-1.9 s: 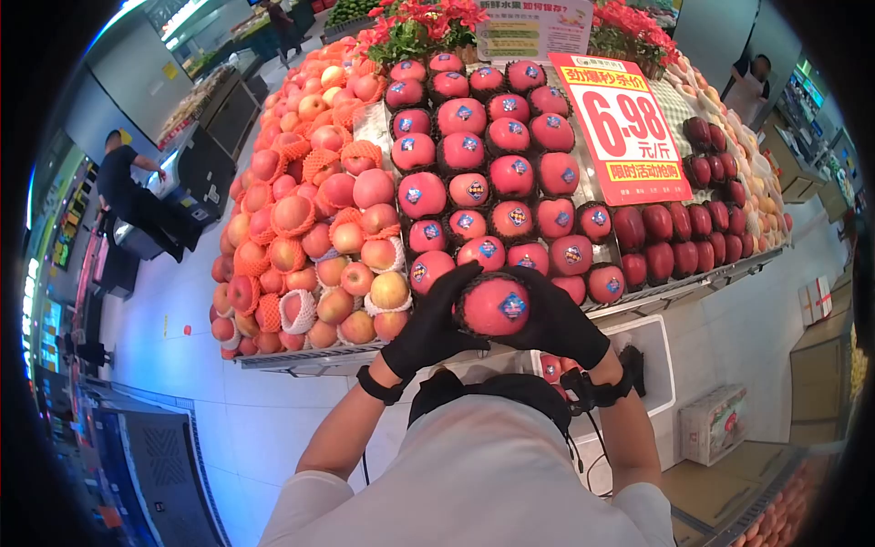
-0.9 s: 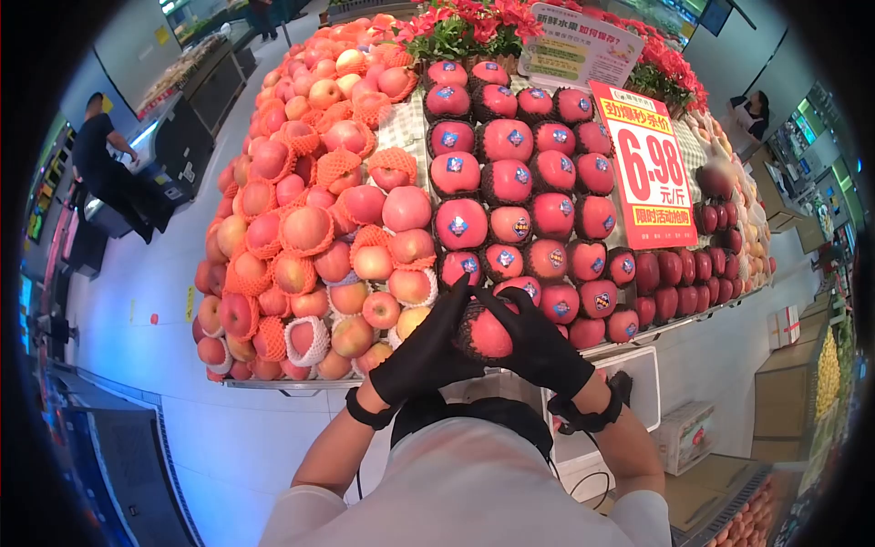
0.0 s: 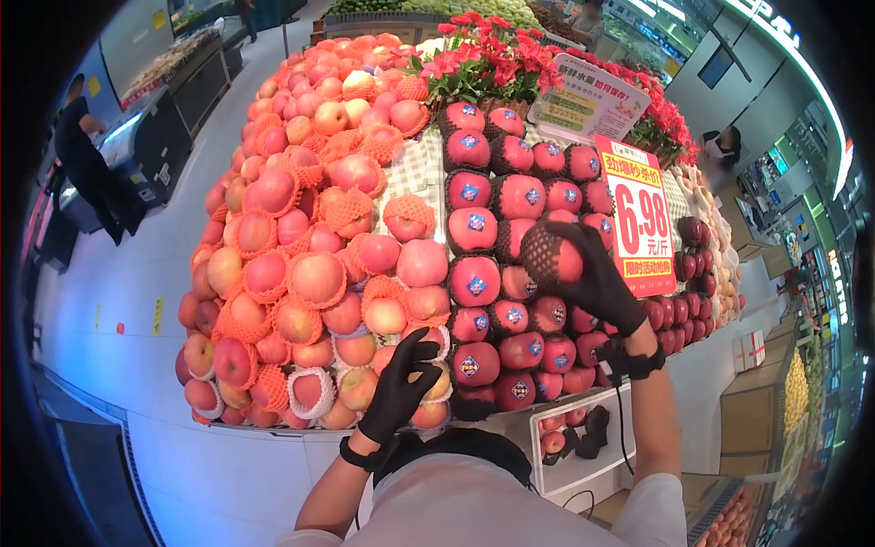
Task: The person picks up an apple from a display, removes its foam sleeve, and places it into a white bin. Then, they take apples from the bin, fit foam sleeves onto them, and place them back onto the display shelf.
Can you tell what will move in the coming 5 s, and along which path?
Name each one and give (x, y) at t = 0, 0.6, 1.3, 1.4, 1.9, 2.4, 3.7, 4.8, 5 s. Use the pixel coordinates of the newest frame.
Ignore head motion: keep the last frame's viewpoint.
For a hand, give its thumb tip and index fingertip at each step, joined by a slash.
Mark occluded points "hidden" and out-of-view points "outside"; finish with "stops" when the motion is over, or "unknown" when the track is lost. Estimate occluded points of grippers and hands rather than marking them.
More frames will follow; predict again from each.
red apple in black foam sleeve: (554, 256) (567, 116) (535, 131) (535, 131) (535, 131) (535, 131) (536, 131) hidden hidden
left hand: (436, 372)/(426, 333) (468, 368)/(459, 338) (478, 351)/(465, 326) (478, 350)/(465, 325) (479, 346)/(467, 323) (475, 344)/(468, 327) (455, 353)/(456, 345) stops
right hand: (552, 284)/(554, 228) (561, 129)/(565, 96) (540, 142)/(527, 116) unknown

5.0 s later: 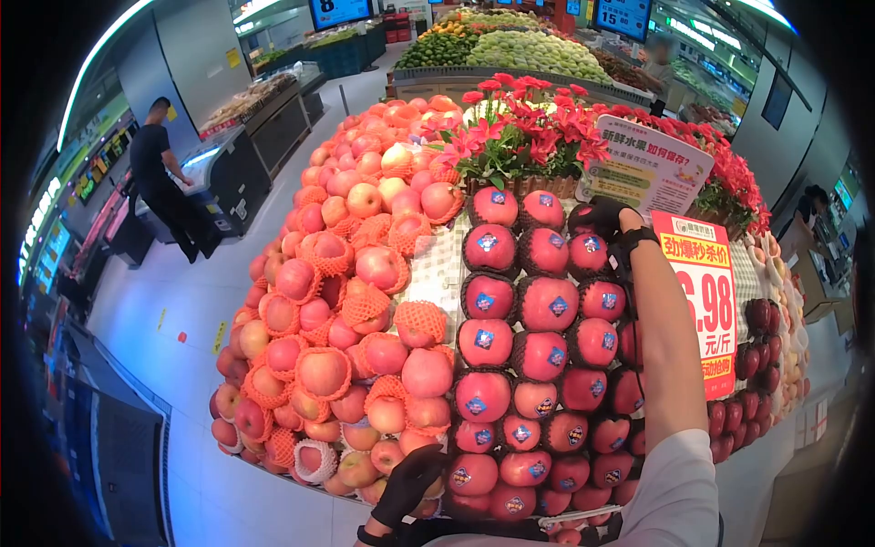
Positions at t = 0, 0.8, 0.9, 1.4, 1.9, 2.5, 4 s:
left hand: (439, 466)/(444, 455) (440, 466)/(444, 454) (441, 465)/(445, 454) (446, 469)/(446, 451) (449, 469)/(449, 452) (446, 467)/(450, 453) (385, 481)/(390, 493)

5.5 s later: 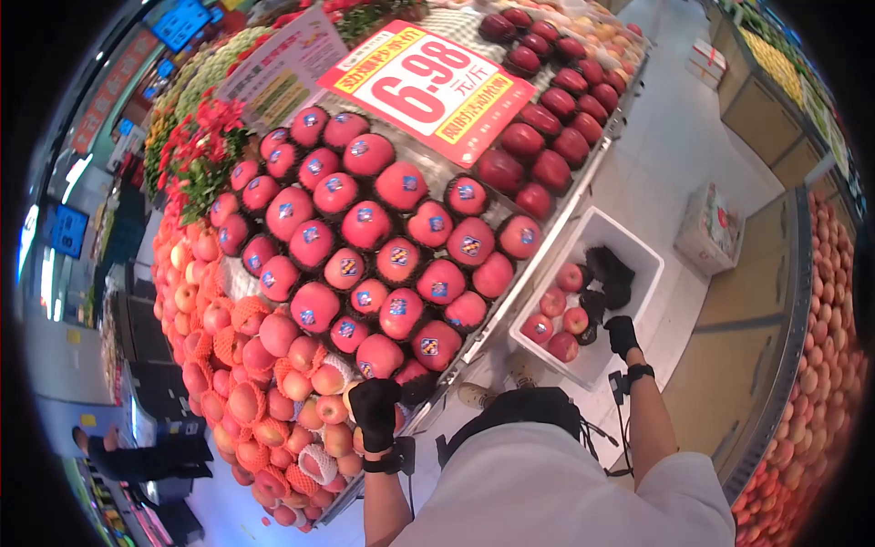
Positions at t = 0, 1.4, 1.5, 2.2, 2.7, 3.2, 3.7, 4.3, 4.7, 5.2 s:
black foam net sleeve: (602, 263) (602, 263) (602, 263) (587, 263) (528, 304) (512, 330) (487, 356) (454, 382) (446, 387) (427, 368)
left hand: (394, 393)/(393, 394) (449, 387)/(452, 380) (450, 385)/(454, 379) (474, 356)/(475, 348) (519, 331)/(524, 315) (497, 340)/(495, 310) (472, 368)/(468, 339) (443, 402)/(436, 369) (439, 404)/(428, 380) (425, 390)/(416, 370)
right hand: (609, 336)/(604, 329) (604, 279)/(608, 279) (606, 277)/(609, 278) (609, 261)/(611, 254) (550, 290)/(553, 289) (549, 298)/(545, 300) (582, 308)/(587, 307) (561, 283)/(572, 264) (553, 285)/(567, 274) (590, 269)/(583, 274)

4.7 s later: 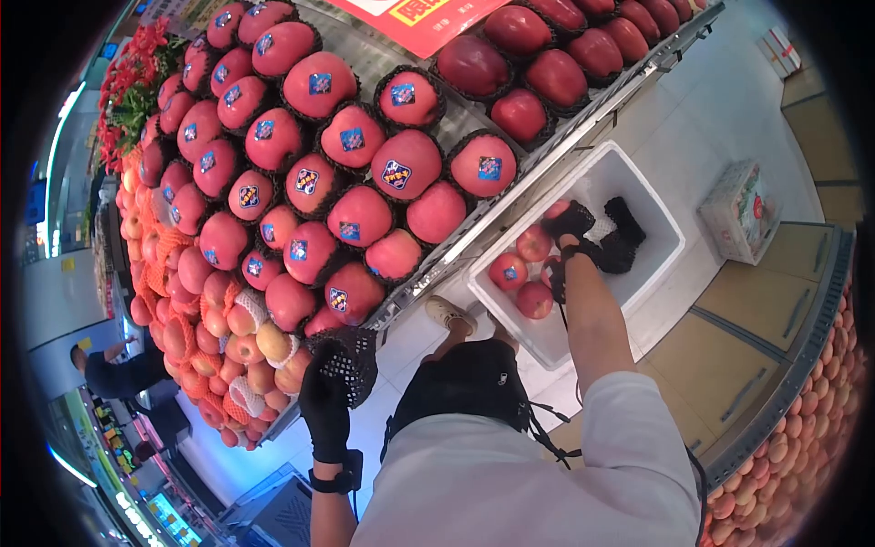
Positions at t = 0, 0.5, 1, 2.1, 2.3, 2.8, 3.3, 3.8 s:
red apple with blue sticker: (558, 213) (575, 228) (588, 218) (347, 329) (347, 330) (322, 319) (266, 346) (281, 351)
black foam net sleeve: (343, 364) (320, 339) (290, 305) (288, 289) (271, 289) (248, 289) (256, 285) (206, 318)
left hand: (337, 380)/(326, 349) (317, 365)/(310, 338) (303, 354)/(297, 327) (296, 340)/(314, 301) (302, 341)/(306, 299) (323, 345)/(289, 295) (321, 353)/(253, 332) (296, 388)/(245, 317)
right hand: (539, 222)/(561, 212) (587, 224)/(578, 225) (612, 218)/(588, 196) (363, 333)/(360, 300) (363, 339)/(353, 286) (325, 328)/(339, 253) (343, 323)/(336, 302) (312, 406)/(296, 296)

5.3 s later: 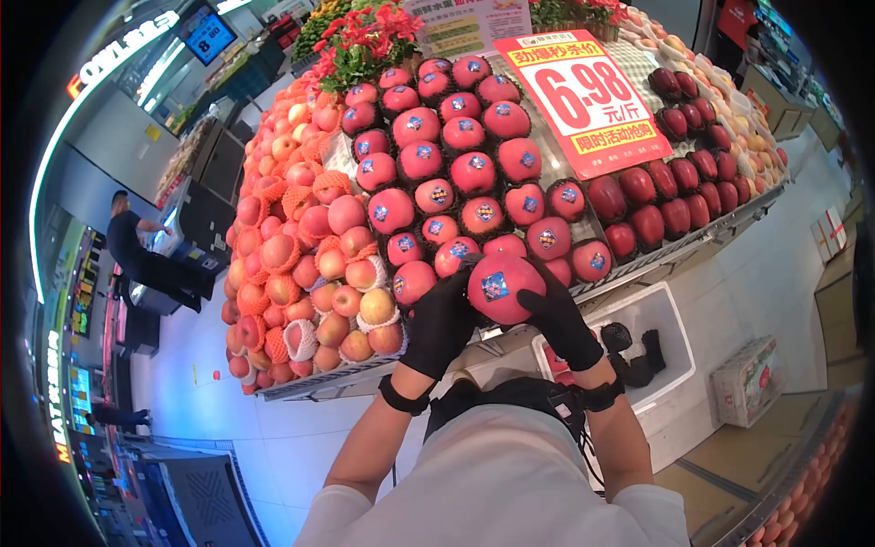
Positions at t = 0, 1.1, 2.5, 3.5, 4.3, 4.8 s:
red apple with blue sticker: (505, 289) (492, 313) (477, 297) (510, 298) (488, 315) (483, 322)
black foam net sleeve: (465, 291) hidden (504, 292) (474, 297) (452, 320) (456, 328)
left hand: (486, 303)/(486, 270) (504, 341)/(501, 280) (485, 323)/(467, 270) (464, 302)/(461, 282) (501, 349)/(478, 279) (493, 359)/(477, 284)
right hand: (522, 293)/(516, 262) (520, 305)/(515, 273) (522, 298)/(526, 258) (521, 307)/(526, 267) (504, 332)/(508, 277) (491, 353)/(474, 271)

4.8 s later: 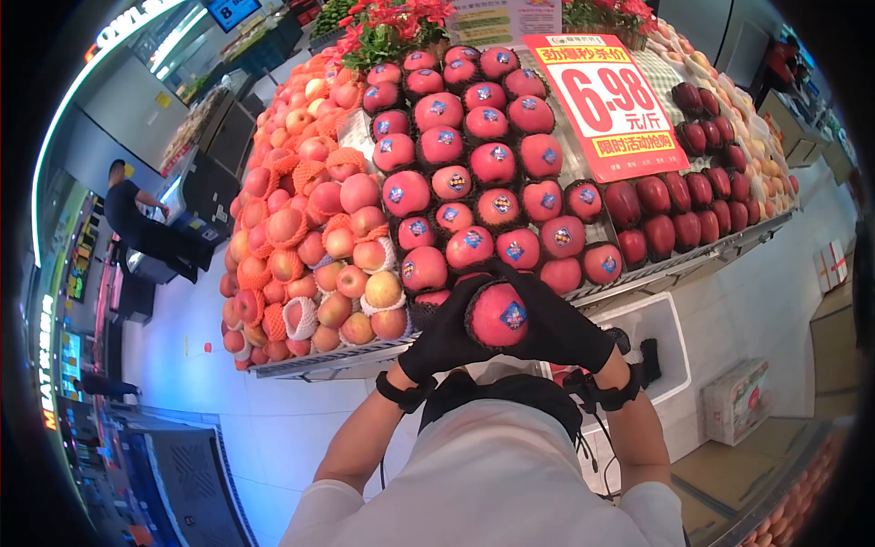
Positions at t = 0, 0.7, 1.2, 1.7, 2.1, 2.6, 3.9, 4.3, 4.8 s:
red apple with blue sticker: (499, 315) (471, 291) (472, 300) (452, 296) (414, 287) (394, 201) (493, 22) (488, 40) (492, 44)
black foam net sleeve: (470, 319) (441, 308) (453, 307) (432, 302) (398, 289) (383, 206) (483, 26) (479, 44) (480, 49)
left hand: (505, 353)/(495, 276) (470, 297)/(469, 269) (456, 289)/(475, 267) (418, 273)/(457, 270) (391, 269)/(424, 269) (337, 252)/(372, 252) (344, 239)/(363, 233) (354, 245)/(373, 238) (367, 225)/(371, 228)
right hand: (503, 346)/(496, 262) (504, 326)/(515, 221) (475, 334)/(448, 277) (448, 322)/(424, 275) (407, 311)/(381, 263) (398, 234)/(379, 188) (490, 24)/(488, 10) (487, 36)/(486, 27) (488, 38)/(489, 32)

